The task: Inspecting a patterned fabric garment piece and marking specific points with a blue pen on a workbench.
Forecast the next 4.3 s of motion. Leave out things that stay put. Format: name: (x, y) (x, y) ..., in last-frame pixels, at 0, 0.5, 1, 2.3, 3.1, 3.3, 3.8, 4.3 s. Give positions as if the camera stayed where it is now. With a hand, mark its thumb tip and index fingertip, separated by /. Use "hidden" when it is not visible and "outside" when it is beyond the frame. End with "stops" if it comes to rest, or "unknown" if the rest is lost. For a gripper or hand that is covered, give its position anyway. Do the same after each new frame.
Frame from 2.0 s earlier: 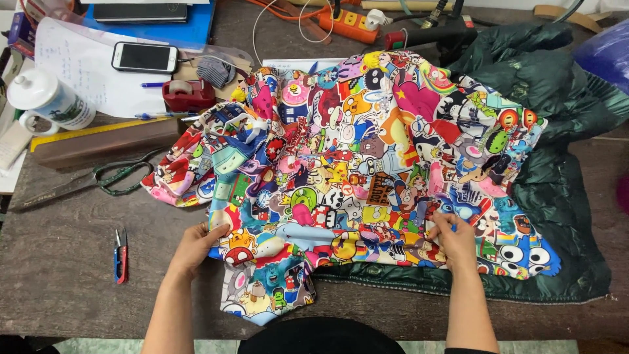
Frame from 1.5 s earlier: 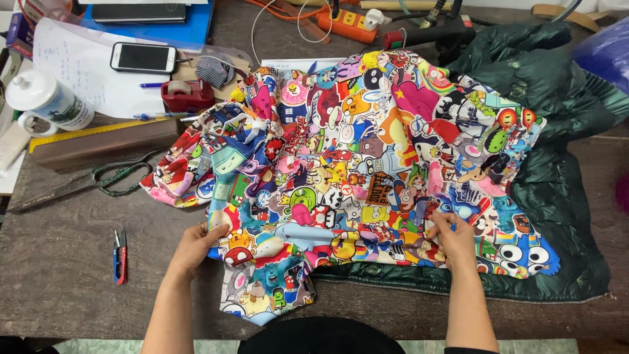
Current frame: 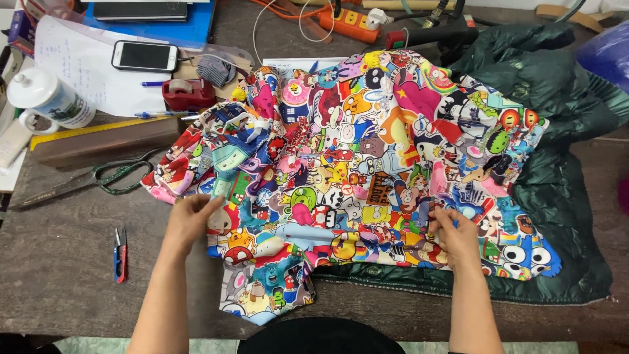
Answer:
colorful cartoon-print hoodie: (349, 177) (351, 177) (355, 179) (369, 180) (382, 189) stops
small blue pen-like tool: (455, 223) (421, 217) (350, 221) (358, 213) (432, 206) (427, 207) stops
left hand: (228, 198)/(218, 201) (254, 193)/(252, 195) (318, 244)/(324, 235) (301, 212)/(305, 194) (307, 175)/(309, 179) (300, 174)/(294, 173) (301, 173)/(303, 181) (303, 178)/(303, 182)
right hand: (436, 209)/(431, 214) (401, 205)/(395, 209) (324, 221)/(322, 217) (336, 205)/(332, 210) (397, 205)/(400, 193) (394, 202)/(396, 195) (399, 195)/(396, 193) (406, 198)/(399, 200)

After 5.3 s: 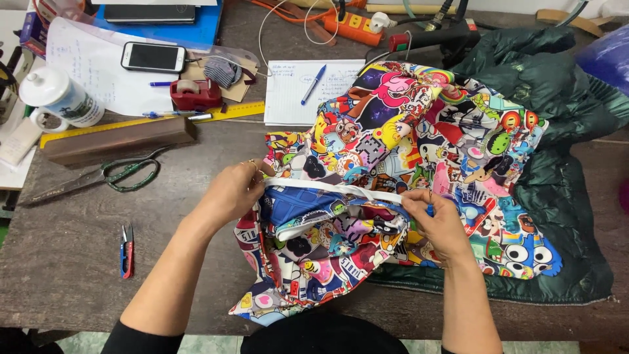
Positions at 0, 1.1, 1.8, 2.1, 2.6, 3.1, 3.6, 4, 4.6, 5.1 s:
small blue pen-like tool: (430, 210) hidden (403, 202) (427, 193) (482, 203) hidden hidden hidden hidden hidden
left hand: (261, 189)/(271, 180) (285, 194)/(284, 192) (336, 188)/(342, 150) (342, 202)/(348, 176) (273, 142)/(282, 151) (250, 199)/(238, 183) (242, 242)/(249, 212) (233, 181)/(236, 163) (263, 175)/(268, 166) (323, 227)/(320, 222)
right hand: (406, 202)/(402, 198) (428, 165)/(426, 138) (370, 202)/(371, 180) (402, 195)/(395, 171) (486, 180)/(467, 156) (444, 194)/(446, 211) (350, 210)/(347, 189) (354, 233)/(360, 231) (384, 202)/(378, 206) (386, 201)/(382, 206)

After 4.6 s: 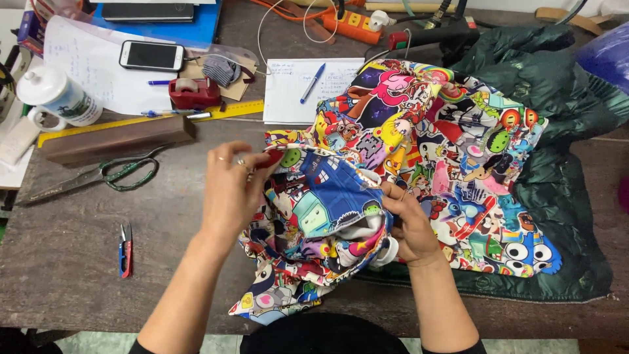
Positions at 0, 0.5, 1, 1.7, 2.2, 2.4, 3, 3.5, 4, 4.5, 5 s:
small blue pen-like tool: hidden hidden hidden hidden hidden hidden hidden (397, 216) (398, 240) (399, 220) (391, 229)
left hand: (260, 172)/(266, 163) (321, 224)/(318, 219) (310, 233)/(306, 227) (266, 193)/(265, 189) (287, 201)/(286, 196) (294, 216)/(292, 206) (290, 221)/(291, 214) (281, 189)/(282, 187) (261, 116)/(264, 113) (285, 137)/(276, 124) (354, 249)/(346, 229)
right hand: (382, 198)/(375, 203) (383, 198)/(379, 203) (384, 195)/(380, 201) (372, 200)/(368, 206) (374, 198)/(371, 202) (376, 197)/(374, 202) (378, 196)/(377, 200) (364, 222)/(372, 206) (375, 217)/(359, 216) (374, 226)/(358, 211) (380, 217)/(365, 196)

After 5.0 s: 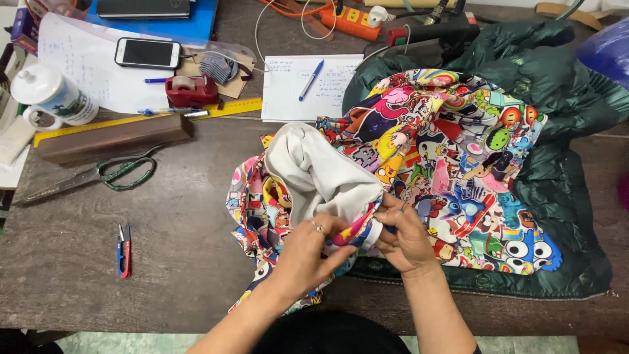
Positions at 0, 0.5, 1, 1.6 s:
small blue pen-like tool: (390, 227) (405, 217) (399, 228) hidden
left hand: (354, 248)/(345, 228) (374, 255)/(372, 243) (352, 203)/(355, 192) (339, 214)/(338, 232)
right hand: (379, 216)/(364, 194) (373, 214)/(365, 202) (374, 223)/(358, 221) (379, 222)/(379, 244)

